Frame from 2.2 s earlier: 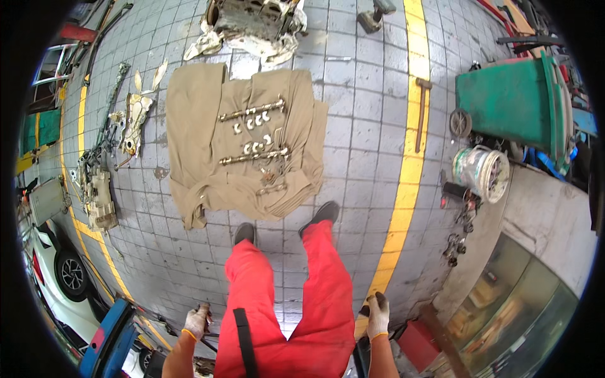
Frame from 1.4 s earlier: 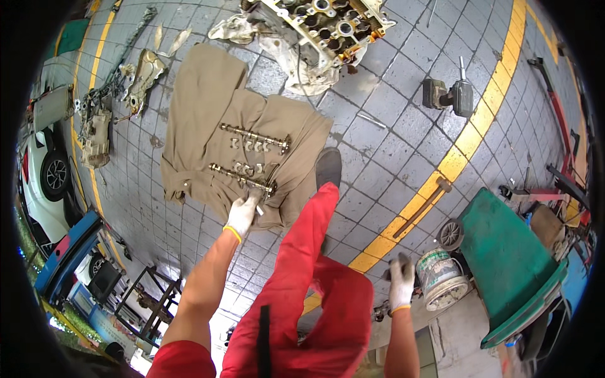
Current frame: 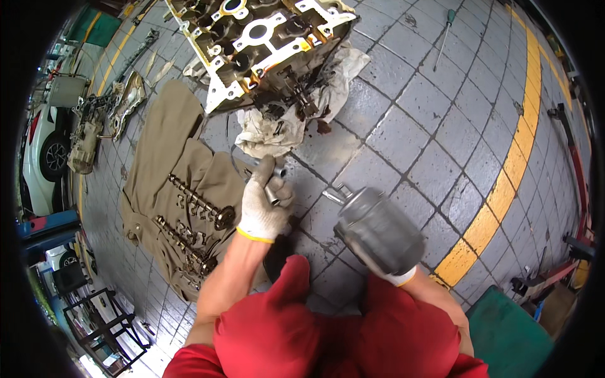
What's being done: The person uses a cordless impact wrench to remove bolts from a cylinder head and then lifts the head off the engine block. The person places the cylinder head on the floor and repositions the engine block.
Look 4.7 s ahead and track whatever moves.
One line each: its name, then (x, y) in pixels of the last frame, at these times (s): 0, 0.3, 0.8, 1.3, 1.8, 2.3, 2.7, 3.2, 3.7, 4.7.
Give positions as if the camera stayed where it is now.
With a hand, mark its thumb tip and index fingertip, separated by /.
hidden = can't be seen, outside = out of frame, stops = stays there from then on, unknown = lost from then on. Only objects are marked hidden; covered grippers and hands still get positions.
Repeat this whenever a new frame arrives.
grey cordless impact wrench: (378, 230) (413, 216) (383, 240) (345, 249) (324, 199) (320, 184) (314, 181) (314, 182) (318, 187) (337, 223)
slim silver deep socket: (279, 173) (293, 194) (307, 215) stops
wide silver deep socket: (271, 196) (282, 213) (295, 234) (314, 207) (288, 131) (283, 118) (284, 116) (301, 152) (298, 145) (304, 156)
long black bit socket: hidden (290, 209) (275, 209) (285, 179) (275, 152) (273, 137) hidden hidden hidden hidden
left hand: (284, 168)/(293, 173) (306, 215)/(297, 224) (291, 200)/(300, 213) (306, 172)/(318, 187) (286, 141)/(312, 144) (290, 128)/(309, 131) (294, 128)/(299, 132) (290, 121)/(300, 130) (276, 118)/(267, 118) (270, 132)/(276, 134)
right hand: (356, 236)/(353, 215) (379, 233)/(381, 210) (367, 248)/(361, 220) (360, 242)/(347, 208) (348, 186)/(329, 154) (327, 159)/(321, 142) (329, 160)/(313, 136) (335, 164)/(320, 145) (338, 168)/(321, 144) (354, 189)/(343, 178)

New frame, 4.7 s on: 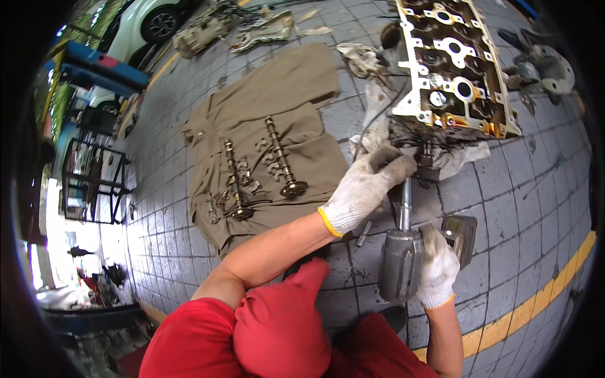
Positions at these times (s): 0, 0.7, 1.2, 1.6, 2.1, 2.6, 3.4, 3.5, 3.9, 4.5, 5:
grey cordless impact wrench: (404, 263) (399, 280) (371, 314) (399, 312) (438, 297) (427, 294) (458, 307) (467, 301) (457, 291) (454, 302) (452, 303)
wide silver deep socket: (406, 194) (377, 212) (355, 233) (410, 232) (443, 218) (428, 218) (494, 239) (504, 235) (495, 242) (494, 261) (491, 261)
long black bit socket: hidden hidden hidden hidden hidden hidden (309, 170) (314, 162) (399, 91) hidden hidden
curved black timing chain guide: hidden hidden (367, 208) (254, 125) (204, 154) (215, 172) stops
left hand: (410, 161)/(404, 162) (348, 186)/(356, 188) (332, 159)/(339, 189) (222, 110)/(238, 122) (190, 168)/(197, 167) (193, 196)/(197, 196) (301, 201)/(319, 156) (307, 197)/(325, 141) (372, 99)/(398, 75) (395, 122)/(435, 108) (406, 133)/(440, 117)
right hand: (423, 245)/(423, 231) (401, 272)/(399, 254) (381, 287)/(382, 269) (400, 277)/(410, 270) (427, 270)/(434, 265) (406, 263)/(415, 257) (456, 285)/(476, 272) (462, 276)/(483, 268) (450, 267)/(467, 267) (450, 280)/(455, 276) (453, 277)/(455, 276)

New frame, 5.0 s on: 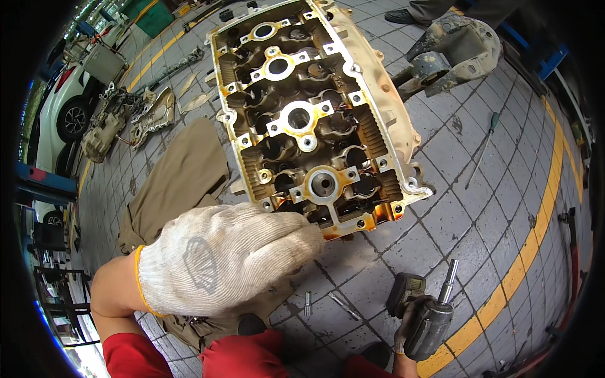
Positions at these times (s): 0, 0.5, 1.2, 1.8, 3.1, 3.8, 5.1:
grey cordless impact wrench: (425, 325) (423, 320) (390, 365) (437, 347) (452, 284) (433, 307) (438, 278)
wide silver deep socket: (451, 271) (445, 257) hidden hidden hidden hidden hidden
left hand: (278, 275)/(315, 238) (284, 254)/(299, 199) (338, 365)/(353, 343) (303, 315)/(305, 308) (314, 258)/(304, 224) (330, 248)/(326, 219) (327, 250)/(313, 213)
right hand: (416, 304)/(419, 300) (410, 299)/(416, 299) (370, 360)/(380, 338) (394, 357)/(406, 333) (400, 336)/(415, 293) (385, 348)/(399, 303) (401, 349)/(397, 306)

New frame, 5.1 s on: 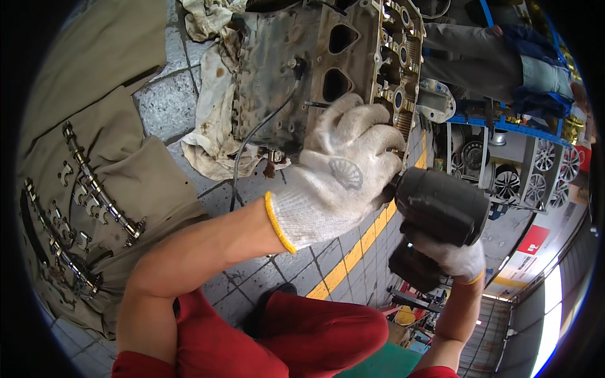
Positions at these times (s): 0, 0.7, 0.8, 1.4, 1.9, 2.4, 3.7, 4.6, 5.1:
grey cordless impact wrench: (439, 210) (436, 215) (435, 215) (432, 218) (468, 232) (465, 212) (446, 239) (425, 212) (438, 197)
long black bit socket: hidden (387, 182) (388, 181) hidden hidden hidden (421, 178) hidden hidden
left hand: (376, 189)/(398, 166) (372, 172)/(391, 156) (371, 174)/(390, 156) (371, 179)/(388, 164) (416, 186)/(421, 154) (411, 174)/(419, 160) (429, 213)/(442, 191) (387, 169)/(392, 184) (392, 164)/(406, 165)
right hand: (412, 248)/(410, 224) (404, 256)/(398, 246) (405, 251)/(399, 243) (406, 245)/(405, 224) (441, 254)/(437, 229) (441, 235)/(434, 228) (419, 267)/(424, 236) (403, 244)/(403, 220) (418, 227)/(414, 209)

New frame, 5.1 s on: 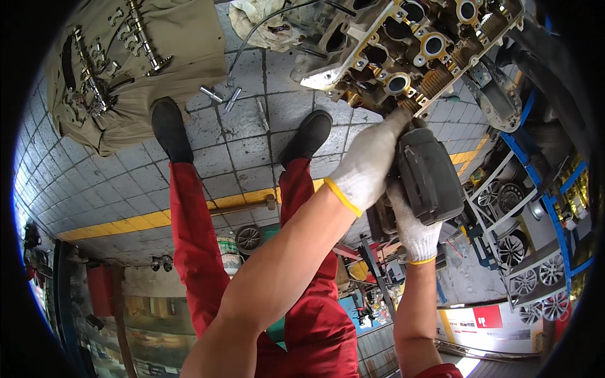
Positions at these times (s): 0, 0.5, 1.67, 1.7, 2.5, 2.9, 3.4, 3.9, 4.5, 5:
grey cordless impact wrench: (427, 178) (426, 178) (423, 185) (423, 185) (456, 193) (453, 206) (430, 193) (432, 189) (436, 217) (406, 187)
long black bit socket: hidden hidden hidden hidden (425, 95) (420, 112) (395, 112) (396, 109) (406, 124) (364, 95)
left hand: (403, 110)/(418, 122) (408, 114)/(421, 136) (405, 120)/(416, 137) (405, 119)/(415, 137) (446, 119)/(453, 149) (440, 131)/(451, 160) (410, 127)/(423, 148) (408, 124)/(425, 141) (414, 145)/(434, 169) (369, 108)/(399, 129)
right hand: (389, 188)/(399, 170) (386, 182)/(396, 163) (383, 195)/(396, 174) (381, 196)/(395, 175) (408, 195)/(422, 174) (405, 207)/(419, 182) (388, 202)/(400, 180) (392, 199)/(405, 177) (390, 220)/(404, 195) (366, 204)/(375, 181)

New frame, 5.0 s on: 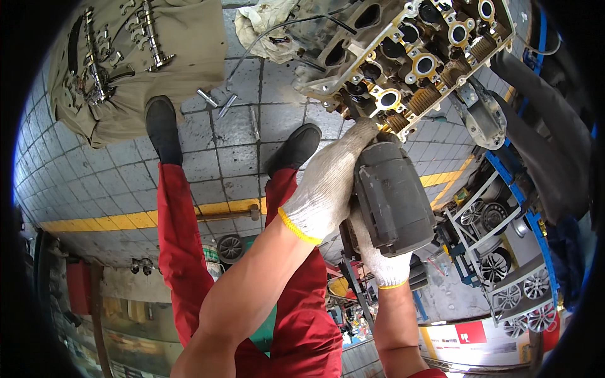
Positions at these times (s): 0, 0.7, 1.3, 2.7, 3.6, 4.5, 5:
grey cordless impact wrench: (392, 198) (394, 196) (428, 185) (430, 153) (445, 193) (448, 169) (444, 166)
long black bit socket: (356, 110) (352, 107) (388, 80) (380, 67) (415, 108) (410, 96) (408, 95)
left hand: (361, 122)/(388, 143) (363, 118)/(393, 128) (401, 94)/(435, 124) (392, 72)/(415, 87) (426, 125)/(445, 146) (425, 105)/(436, 117) (418, 99)/(435, 115)
right hand: (352, 215)/(362, 192) (358, 213)/(365, 192) (380, 201)/(392, 179) (381, 173)/(390, 147) (403, 204)/(417, 179) (410, 183)/(420, 161) (411, 183)/(419, 160)

